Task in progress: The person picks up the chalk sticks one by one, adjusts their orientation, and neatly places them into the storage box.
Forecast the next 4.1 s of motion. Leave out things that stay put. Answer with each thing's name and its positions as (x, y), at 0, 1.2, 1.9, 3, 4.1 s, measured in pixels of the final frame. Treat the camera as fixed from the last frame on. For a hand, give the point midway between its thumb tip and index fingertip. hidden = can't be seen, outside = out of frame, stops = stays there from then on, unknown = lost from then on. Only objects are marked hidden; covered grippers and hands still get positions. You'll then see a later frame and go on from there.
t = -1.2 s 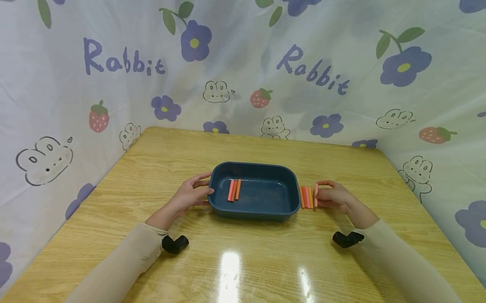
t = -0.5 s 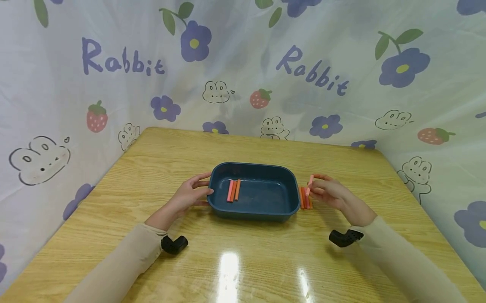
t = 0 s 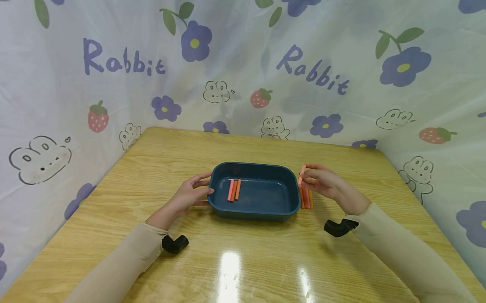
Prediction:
light pink chalk stick: (301, 175) (262, 169) (250, 171) (240, 187) (243, 189)
right hand: (298, 170) (254, 167) (240, 170) (232, 186) (247, 170)

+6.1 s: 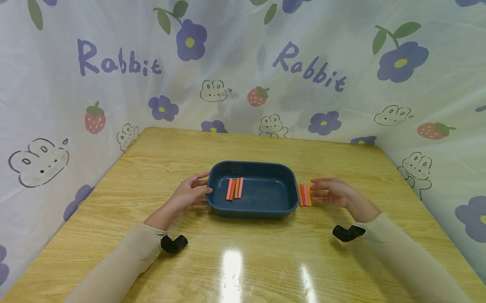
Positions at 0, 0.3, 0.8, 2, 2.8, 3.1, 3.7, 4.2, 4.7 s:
yellow chalk stick: (309, 195) (309, 195) (309, 195) (304, 177) (282, 166) (270, 167) (254, 170) (247, 177) (246, 183)
right hand: (307, 183) (304, 187) (301, 192) (299, 172) (277, 162) (264, 162) (247, 168) (241, 175) (237, 185)

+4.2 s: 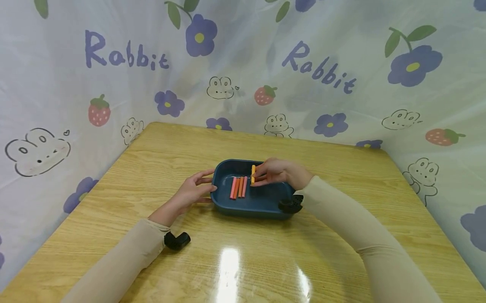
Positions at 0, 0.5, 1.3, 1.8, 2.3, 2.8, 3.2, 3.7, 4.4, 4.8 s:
yellow chalk stick: (253, 175) (251, 182) (248, 186) stops
right hand: (246, 173) (242, 183) (244, 173) (260, 167) (283, 171) (302, 174) (309, 179) (306, 187) (302, 193) (304, 193)

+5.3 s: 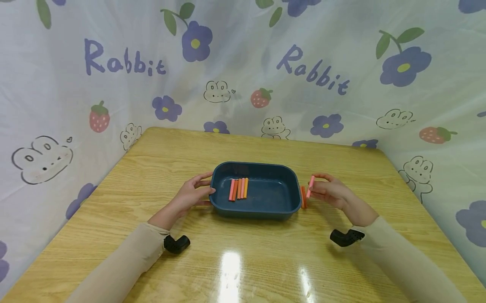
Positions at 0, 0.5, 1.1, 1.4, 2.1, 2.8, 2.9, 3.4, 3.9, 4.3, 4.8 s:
bright pink chalk stick: (310, 187) (303, 176) (287, 172) (277, 171) (256, 174) (251, 183) (250, 185) stops
right hand: (304, 180) (298, 171) (281, 166) (270, 165) (248, 173) (242, 184) (242, 184) (243, 176) (260, 168) (281, 172) (300, 177)

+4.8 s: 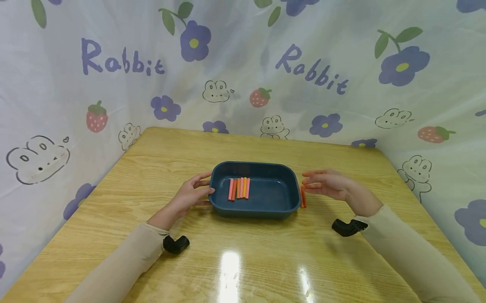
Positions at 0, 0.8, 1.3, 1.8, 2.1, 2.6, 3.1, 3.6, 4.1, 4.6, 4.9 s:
red-orange chalk stick: (304, 196) (304, 196) (304, 196) (309, 189) (309, 181) (301, 173) (279, 170) (262, 170) (254, 181) (251, 186) (251, 187)
right hand: (299, 177) (298, 190) (296, 194) (303, 185) (303, 176) (294, 169) (272, 165) (253, 169) (245, 183) stops

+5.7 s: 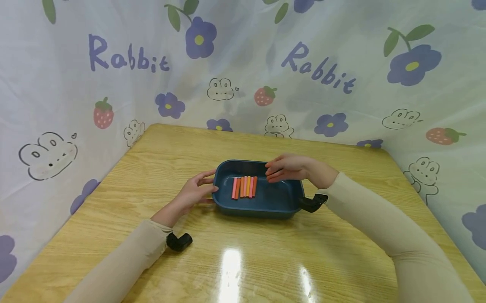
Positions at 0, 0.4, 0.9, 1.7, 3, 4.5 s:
orange chalk stick: (305, 200) (305, 200) (305, 200) (305, 200) (309, 188) (285, 172)
right hand: (260, 168) (278, 167) (297, 171) (303, 186) (304, 183) (279, 166)

